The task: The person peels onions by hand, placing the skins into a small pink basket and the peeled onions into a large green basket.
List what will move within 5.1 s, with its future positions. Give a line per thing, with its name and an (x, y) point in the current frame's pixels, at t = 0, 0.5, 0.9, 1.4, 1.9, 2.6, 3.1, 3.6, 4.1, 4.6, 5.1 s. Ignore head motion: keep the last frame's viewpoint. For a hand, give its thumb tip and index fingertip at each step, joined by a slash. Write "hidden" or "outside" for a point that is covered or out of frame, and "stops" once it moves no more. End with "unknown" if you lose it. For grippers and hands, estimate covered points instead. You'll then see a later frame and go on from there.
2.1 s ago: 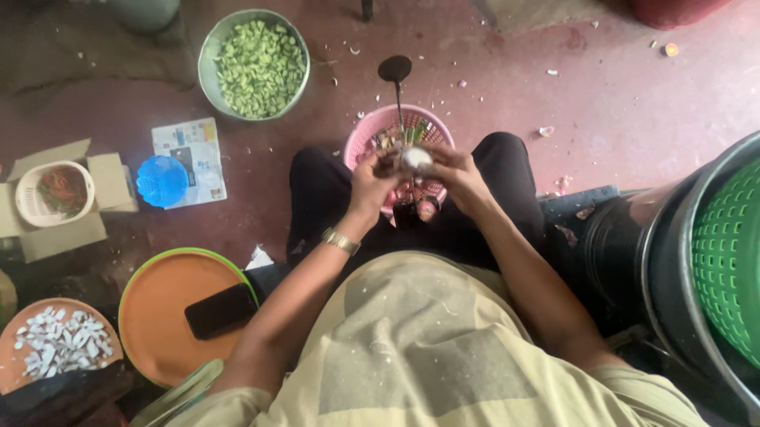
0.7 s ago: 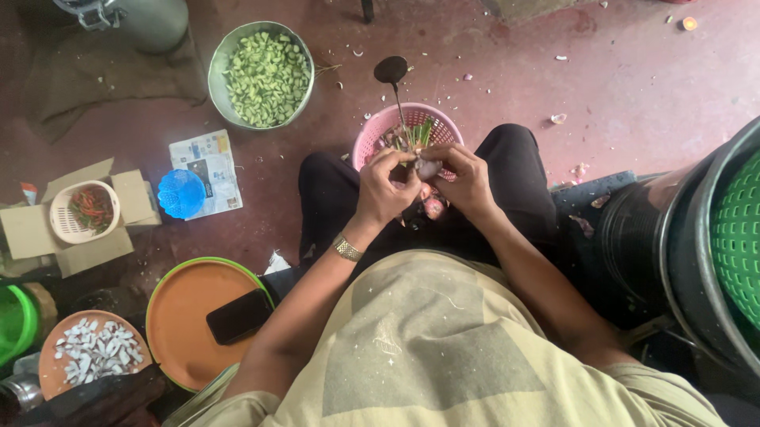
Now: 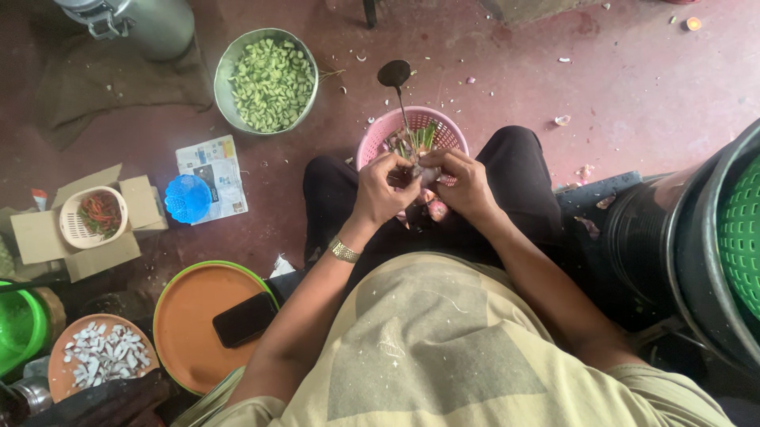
purple onion: (426, 173) (428, 171) (432, 171) (435, 169) (436, 170) (434, 173) (430, 176) (437, 172) (434, 170) (433, 172) (443, 164)
left hand: (415, 179)/(408, 172) (403, 166)/(397, 163) (418, 171)/(413, 166) (415, 175)/(404, 168) (393, 180)/(388, 173) (415, 175)/(412, 173) (412, 169)/(402, 172) (414, 171)/(405, 167) (408, 169)/(402, 168) (399, 171)/(396, 176) (390, 174)/(393, 172)
right hand: (426, 182)/(425, 161) (424, 179)/(431, 159) (428, 176)/(435, 157) (430, 174)/(442, 157) (429, 181)/(441, 160) (429, 182)/(432, 161) (428, 185)/(432, 164) (433, 176)/(439, 160) (434, 174)/(437, 161) (435, 183)/(443, 163) (453, 169)/(446, 145)

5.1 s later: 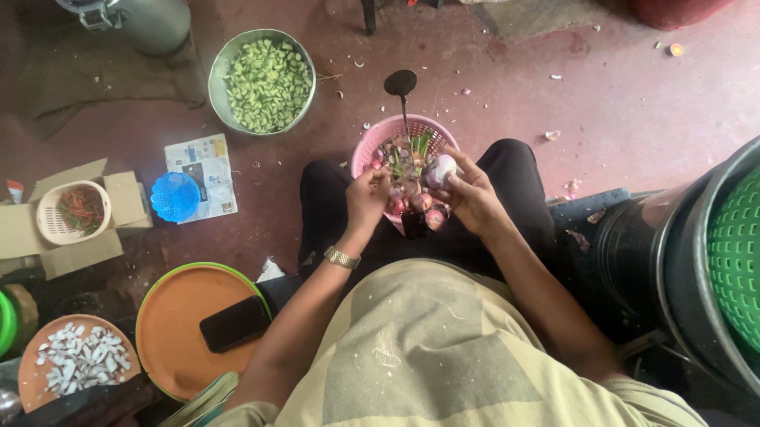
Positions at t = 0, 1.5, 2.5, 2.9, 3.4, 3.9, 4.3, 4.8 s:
purple onion: (441, 171) (430, 183) outside hidden hidden hidden hidden hidden
pale white onion: hidden hidden hidden hidden hidden hidden (437, 164) (418, 197)
left hand: (387, 179)/(390, 177) (412, 183)/(408, 182) (373, 178)/(372, 170) (377, 183)/(376, 176) (388, 182)/(393, 175) (433, 211)/(445, 207) (391, 187)/(394, 183) (403, 207)/(408, 197)
right hand: (450, 176)/(443, 152) (431, 195)/(432, 175) outside outside outside (633, 276)/(650, 222) (438, 164)/(437, 144) (423, 207)/(418, 182)

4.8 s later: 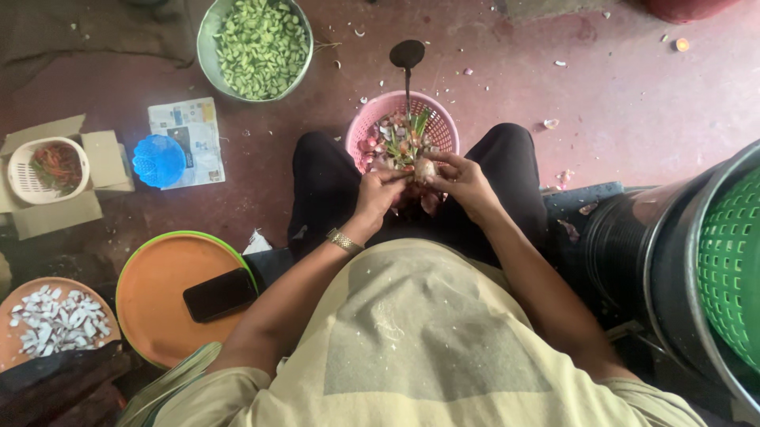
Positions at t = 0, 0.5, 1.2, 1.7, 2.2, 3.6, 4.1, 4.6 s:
pale white onion: (424, 170) (426, 149) (426, 155) (426, 175) (418, 128) (422, 149) (429, 163) (431, 143)
left hand: (407, 180)/(412, 170) (406, 162)/(410, 152) (402, 164)/(406, 155) (410, 181)/(415, 172) (400, 137)/(403, 130) (408, 164)/(401, 143) (420, 176)/(403, 161) (442, 212)/(433, 193)
right hand: (429, 178)/(426, 154) (428, 152)/(429, 129) (435, 162)/(435, 139) (431, 182)/(427, 161) (421, 132)/(420, 116) (431, 152)/(427, 135) (437, 165)/(432, 148) (442, 144)/(441, 136)

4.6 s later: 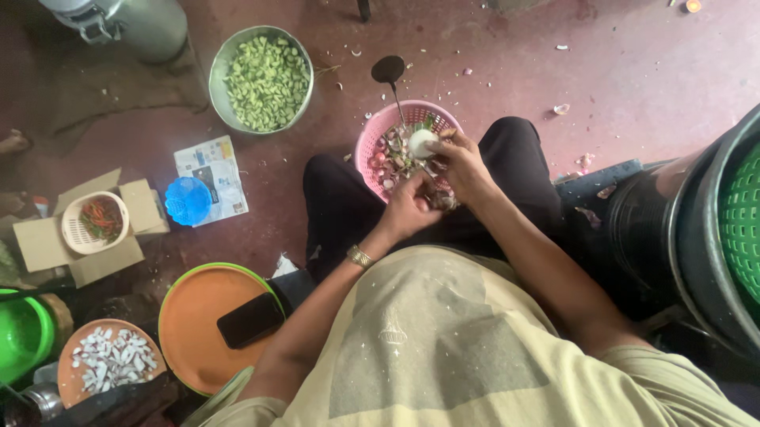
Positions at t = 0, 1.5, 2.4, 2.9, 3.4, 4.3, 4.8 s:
left hand: (443, 211)/(432, 193) (400, 157)/(407, 150) (407, 156)/(405, 145) (400, 170)/(397, 157) (398, 156)/(401, 147) (406, 158)/(400, 147) (424, 174)/(409, 176)
right hand: (433, 144)/(432, 135) (427, 155)/(424, 134) (422, 148)/(420, 124) (427, 166)/(428, 139) (421, 151)/(417, 127) (423, 144)/(416, 133) (432, 159)/(425, 145)

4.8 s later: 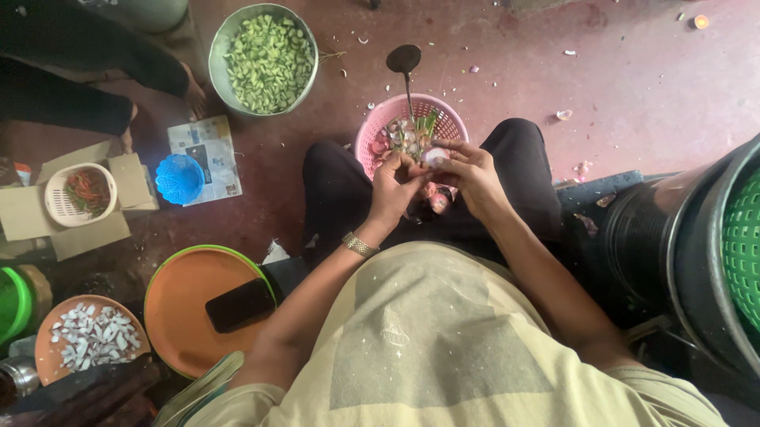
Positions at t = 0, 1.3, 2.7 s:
left hand: (431, 174)/(415, 174) (417, 162)/(413, 139) (417, 158)/(420, 143)

